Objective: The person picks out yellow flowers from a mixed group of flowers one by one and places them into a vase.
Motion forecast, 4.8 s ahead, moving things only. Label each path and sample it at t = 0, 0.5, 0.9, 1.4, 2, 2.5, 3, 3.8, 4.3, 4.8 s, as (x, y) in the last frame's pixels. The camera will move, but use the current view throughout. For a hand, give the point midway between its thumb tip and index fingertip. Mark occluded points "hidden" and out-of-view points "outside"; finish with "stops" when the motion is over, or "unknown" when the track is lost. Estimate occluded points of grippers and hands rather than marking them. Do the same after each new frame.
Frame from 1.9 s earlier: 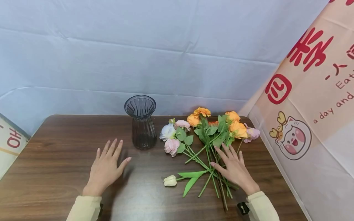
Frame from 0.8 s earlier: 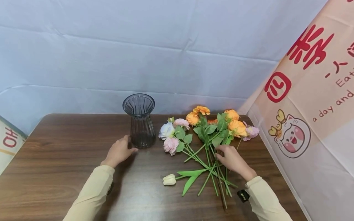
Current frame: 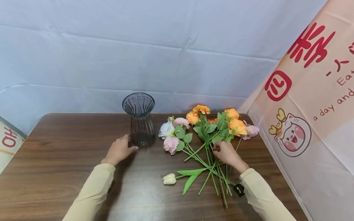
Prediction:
orange-yellow carnation: (202, 109) (202, 109) (202, 109) (201, 109) (204, 107) (212, 99) (226, 89) (239, 97) (242, 101) (243, 103)
right hand: (218, 151) (219, 150) (215, 148) (213, 147) (217, 147) (218, 144) (221, 136) (220, 136) (219, 136) (216, 135)

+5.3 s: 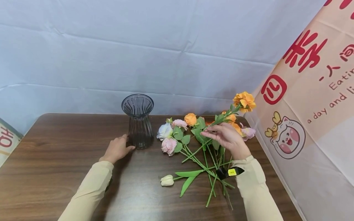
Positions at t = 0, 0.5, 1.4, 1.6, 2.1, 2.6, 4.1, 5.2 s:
orange-yellow carnation: (244, 102) (247, 93) (253, 80) (253, 77) (256, 71) (265, 63) (238, 63) (208, 70)
right hand: (213, 128) (209, 116) (207, 98) (206, 94) (205, 86) (203, 84) (180, 96) (168, 110)

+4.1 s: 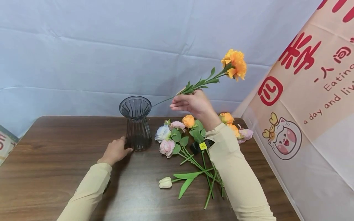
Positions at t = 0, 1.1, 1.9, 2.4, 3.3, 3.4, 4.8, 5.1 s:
orange-yellow carnation: (235, 65) (204, 72) stops
right hand: (177, 98) (166, 112) (177, 113) (190, 119) (216, 130) (217, 132) (214, 138) (214, 139)

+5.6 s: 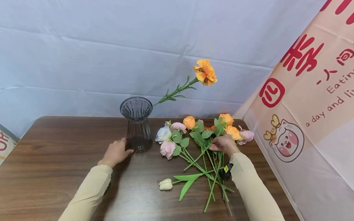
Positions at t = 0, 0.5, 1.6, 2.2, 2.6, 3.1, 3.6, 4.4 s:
yellow-orange rose: (226, 120) (227, 117) (234, 110) (236, 109) (239, 106) (243, 99) (245, 91) (244, 86)
right hand: (217, 140) (216, 140) (220, 136) (220, 134) (221, 133) (221, 127) (218, 120) (213, 114)

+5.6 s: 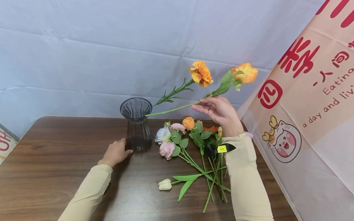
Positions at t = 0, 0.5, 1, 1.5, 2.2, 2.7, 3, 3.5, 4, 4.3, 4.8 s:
yellow-orange rose: (245, 74) (244, 70) (240, 66) (233, 59) (220, 57) (210, 72) (210, 72) (210, 72) (212, 74) (214, 75) (208, 74)
right hand: (207, 100) (201, 97) (193, 96) (186, 94) (178, 97) (172, 102) (171, 104) (171, 103) (169, 96) (168, 96) (162, 105)

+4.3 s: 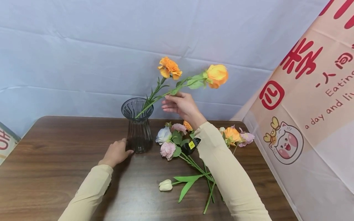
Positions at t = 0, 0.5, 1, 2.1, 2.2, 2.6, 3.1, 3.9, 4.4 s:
yellow-orange rose: (216, 76) (209, 75) (203, 90) stops
right hand: (169, 96) (163, 105) (159, 114) (182, 115) (184, 115) (201, 120) (211, 138) (220, 157) (219, 160)

